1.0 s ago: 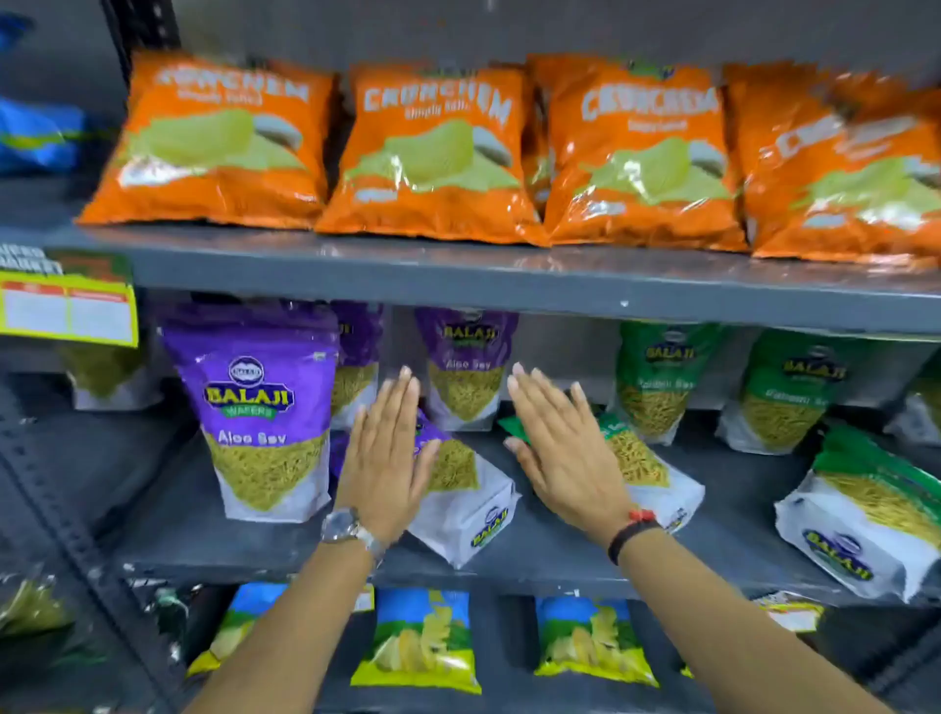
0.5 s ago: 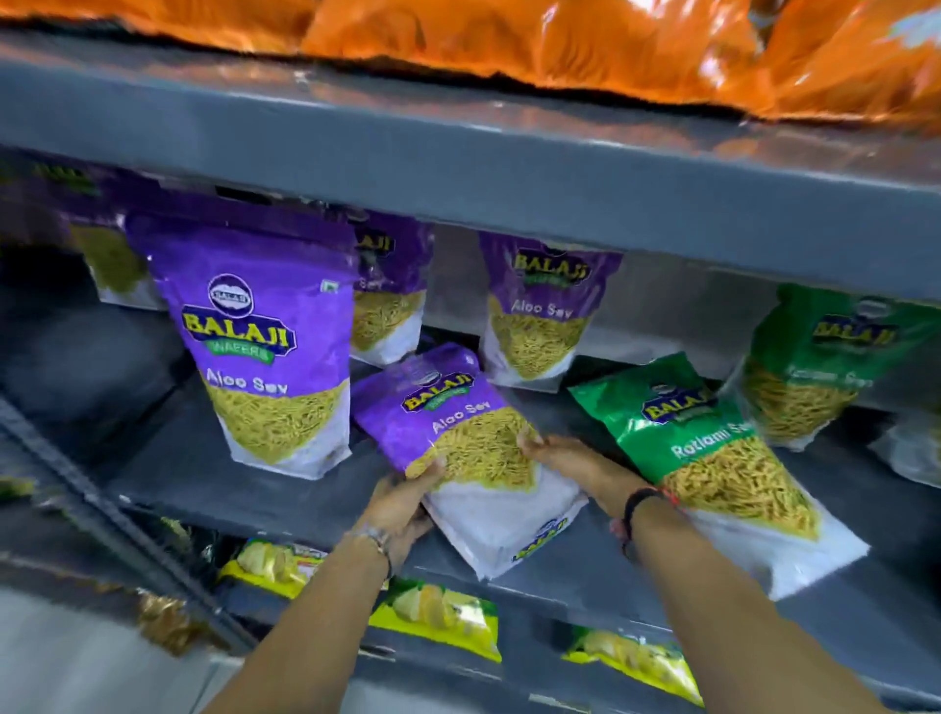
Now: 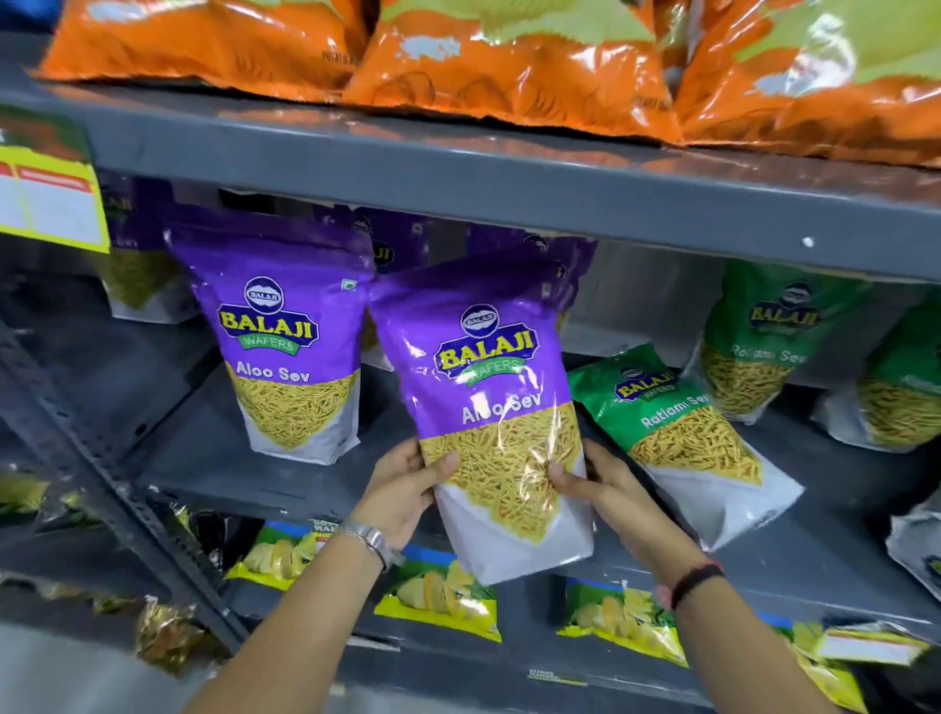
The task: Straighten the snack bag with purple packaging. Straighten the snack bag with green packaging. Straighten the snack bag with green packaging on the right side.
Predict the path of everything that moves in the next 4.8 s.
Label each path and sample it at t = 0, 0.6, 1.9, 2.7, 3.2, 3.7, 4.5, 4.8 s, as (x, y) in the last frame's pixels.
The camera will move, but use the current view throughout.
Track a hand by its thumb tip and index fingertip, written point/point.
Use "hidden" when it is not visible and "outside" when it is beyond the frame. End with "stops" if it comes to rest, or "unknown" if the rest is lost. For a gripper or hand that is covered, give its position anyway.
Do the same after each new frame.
purple Balaji Aloo Sev bag: (490, 412) (499, 365) (483, 371) stops
green Balaji Ratlami Sev bag: (685, 439) (685, 439) (675, 442) (746, 405) (749, 410) stops
green Balaji Ratlami Sev bag: (919, 545) (919, 545) (919, 545) (919, 545) (919, 545) outside outside outside
left hand: (455, 464)/(462, 445) (454, 405)/(453, 371) (665, 451)/(664, 437) (725, 434)/(719, 404) (701, 427)/(684, 405) outside outside outside
right hand: (542, 468)/(541, 447) (511, 440)/(528, 402) (742, 457)/(725, 465) (784, 479)/(784, 436) (792, 485)/(802, 434) outside outside outside

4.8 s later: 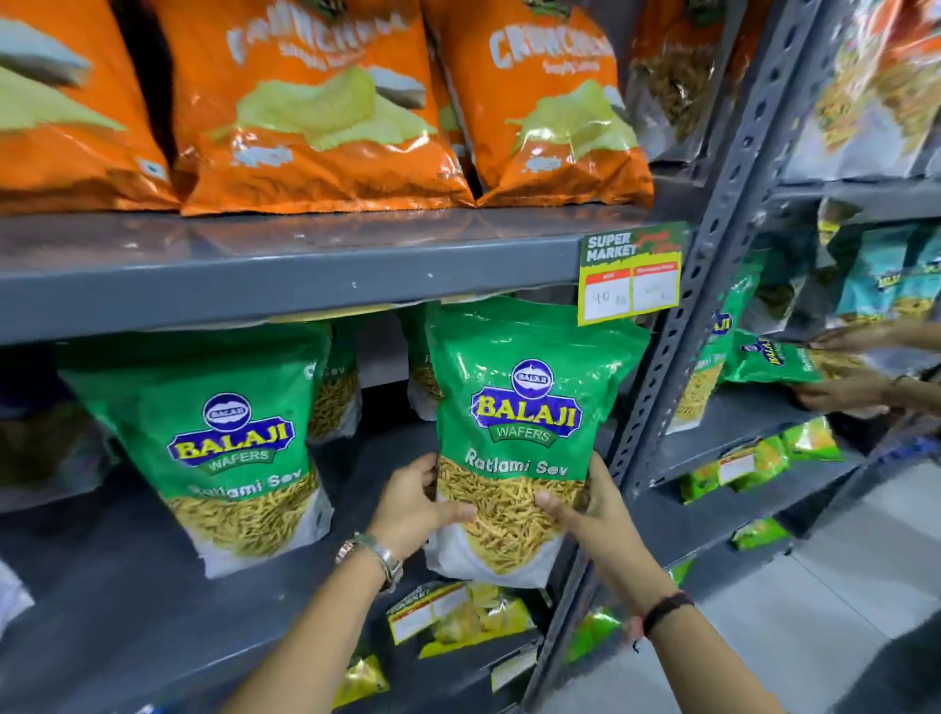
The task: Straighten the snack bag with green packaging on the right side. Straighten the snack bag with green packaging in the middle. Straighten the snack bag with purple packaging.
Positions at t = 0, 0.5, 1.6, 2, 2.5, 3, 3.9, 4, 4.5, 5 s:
green Balaji Ratlami Sev bag: (225, 449) (225, 449) (225, 449) (225, 449) (245, 447) (326, 437) (334, 436) stops
green Balaji Ratlami Sev bag: (519, 439) (499, 399) (512, 401) (523, 395) stops
left hand: (474, 515)/(464, 470) (478, 463)/(440, 439) (478, 494)/(451, 467) (439, 516)/(415, 489) (230, 573)/(185, 547) (293, 563)/(263, 528) (242, 591)/(204, 552) (176, 612)/(139, 580) outside outside
right hand: (535, 497)/(551, 450) (513, 433)/(522, 391) (526, 491)/(538, 444) (524, 489)/(530, 479) (289, 565)/(315, 498) (349, 547)/(367, 490) (338, 532)/(366, 511) (278, 563)/(296, 545) outside outside

